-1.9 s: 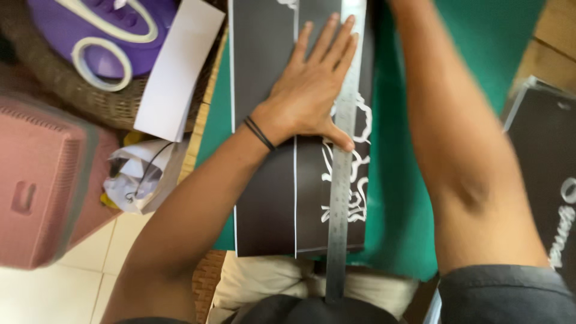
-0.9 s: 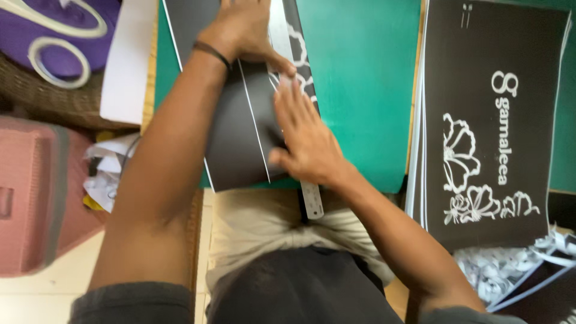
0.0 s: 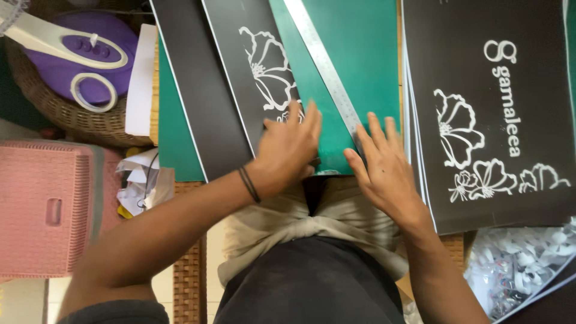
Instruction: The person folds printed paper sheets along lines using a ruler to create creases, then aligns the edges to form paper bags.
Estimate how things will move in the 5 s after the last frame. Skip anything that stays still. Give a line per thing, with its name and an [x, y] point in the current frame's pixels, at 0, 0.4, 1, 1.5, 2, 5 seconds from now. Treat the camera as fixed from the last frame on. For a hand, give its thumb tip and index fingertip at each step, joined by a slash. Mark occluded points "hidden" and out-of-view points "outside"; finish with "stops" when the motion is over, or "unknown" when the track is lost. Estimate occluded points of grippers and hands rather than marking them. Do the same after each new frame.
steel ruler: [328, 76] [327, 75] [317, 49] [309, 31] [281, 57] [285, 71]
folded black floral paper bag: [236, 76] [246, 83] [310, 68] [250, 82] [243, 66] hidden
left hand: [307, 177]/[304, 115] [336, 183]/[349, 158] outside outside outside unknown
right hand: [348, 153]/[361, 126] [407, 128]/[385, 106] [357, 132]/[357, 101] [369, 168]/[361, 123] [305, 172]/[309, 135] [301, 145]/[309, 118]

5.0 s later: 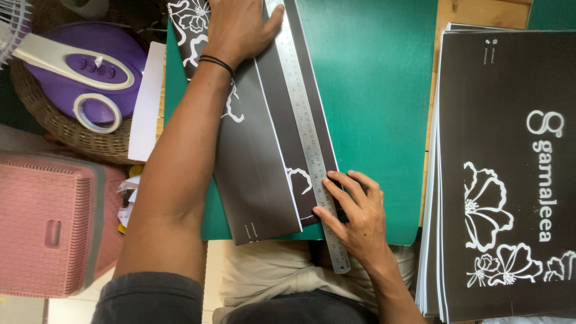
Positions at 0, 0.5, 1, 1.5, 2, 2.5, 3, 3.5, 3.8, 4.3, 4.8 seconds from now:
steel ruler: [304, 126] [307, 126] [311, 124] [313, 123] [313, 130] [311, 130] [312, 135] [313, 135] [311, 137] stops
folded black floral paper bag: hidden hidden hidden [263, 108] [262, 111] [263, 116] [262, 124] stops
right hand: [315, 208]/[327, 180] [314, 207]/[327, 177] [325, 198]/[329, 180] [331, 200]/[331, 182] [328, 200]/[328, 185] [369, 253]/[352, 204] [375, 166]/[351, 146] [353, 104]/[338, 85] [336, 80]/[330, 56] [314, 51]/[313, 23] [326, 10]/outside

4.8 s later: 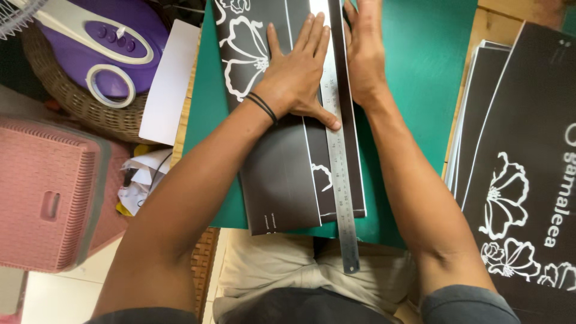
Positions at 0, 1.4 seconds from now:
right hand: [373, 5]/outside outside

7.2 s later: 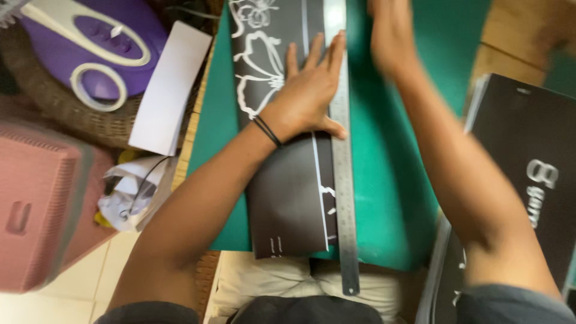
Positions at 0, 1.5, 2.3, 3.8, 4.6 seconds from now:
steel ruler: [341, 140] [427, 205] stops
folded black floral paper bag: [290, 126] outside outside stops
black gamaleea printed sheet: [517, 198] [517, 198] [517, 198] [507, 218] [422, 212]
left hand: [342, 139]/[338, 29] [348, 276]/[367, 229] [332, 220]/[338, 178] [331, 217]/[336, 175] [294, 287]/[316, 242]

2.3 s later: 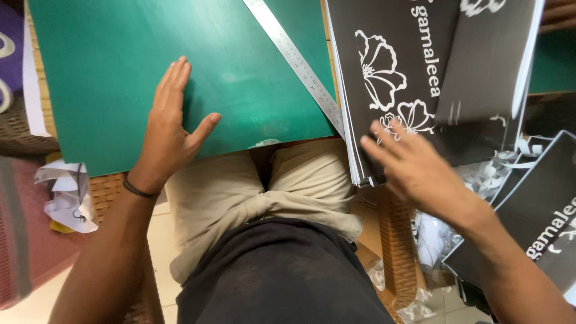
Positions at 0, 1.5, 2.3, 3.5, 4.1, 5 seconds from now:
black gamaleea printed sheet: [405, 59] [412, 50] [291, 66] [127, 157] [123, 55] [172, 132]
white-backed printed sheet: hidden hidden [257, 256] [135, 171] [100, 224] [175, 151]
left hand: [217, 116]/[186, 65] [213, 113]/[176, 59] [102, 142]/[157, 117] [12, 215]/outside outside [36, 225]/[48, 207]
right hand: [388, 179]/[369, 138] [388, 184]/[385, 179] [200, 203]/[191, 200] [300, 120]/[304, 92] [175, 188]/[110, 185] [261, 134]/[255, 122]

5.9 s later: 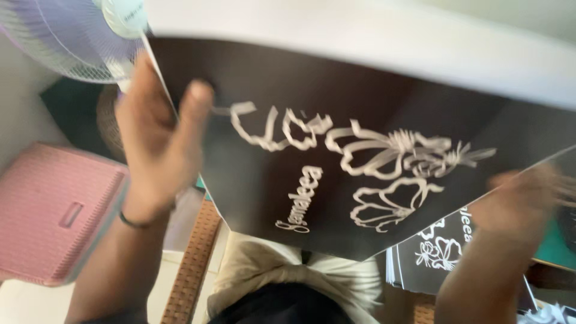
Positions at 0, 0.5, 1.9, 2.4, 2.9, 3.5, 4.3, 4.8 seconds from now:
black gamaleea printed sheet: [333, 162] [357, 167] [299, 176] [299, 181] [298, 173] stops
white-backed printed sheet: [351, 135] [377, 129] [301, 170] [301, 176] [298, 169] stops
left hand: [207, 86]/[198, 53] [202, 83]/[202, 48] [212, 30]/[210, 45] [240, 75]/[242, 81] [250, 70]/[250, 66] [274, 80]/[278, 66] [276, 100]/[272, 73] [275, 100]/[271, 73]
right hand: [483, 187]/[506, 156] outside [395, 45]/[400, 64] [345, 89]/[348, 88] [284, 78]/[283, 77] [283, 86]/[282, 81] [289, 93]/[283, 82] [296, 91]/[291, 83]

